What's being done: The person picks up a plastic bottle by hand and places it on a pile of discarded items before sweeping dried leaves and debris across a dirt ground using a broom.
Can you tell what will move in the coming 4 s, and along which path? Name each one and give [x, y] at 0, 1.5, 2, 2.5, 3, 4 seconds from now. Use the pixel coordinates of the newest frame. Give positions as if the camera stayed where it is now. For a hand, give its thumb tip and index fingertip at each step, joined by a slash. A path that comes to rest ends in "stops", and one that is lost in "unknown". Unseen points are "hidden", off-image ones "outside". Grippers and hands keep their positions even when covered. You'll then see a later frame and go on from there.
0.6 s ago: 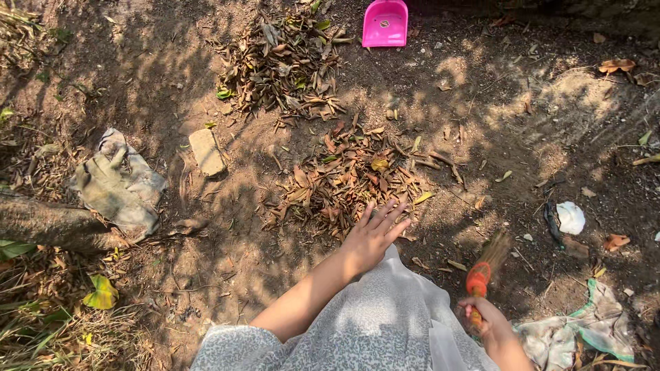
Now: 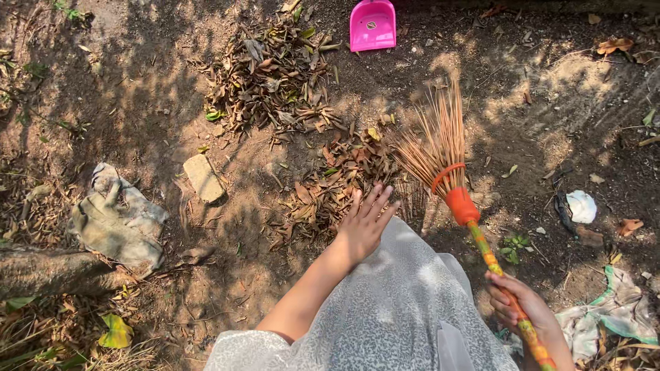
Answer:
stick broom with orange collar and yellow handle: [464, 209] [626, 184] [647, 224] outside outside outside
left hand: [372, 229]/[396, 201] [507, 196]/[521, 159] [542, 189]/[564, 150] [599, 135]/[633, 101] [587, 33]/outside outside
right hand: [498, 278]/[488, 278] [642, 252]/[642, 251] [626, 251]/[623, 252] outside outside outside

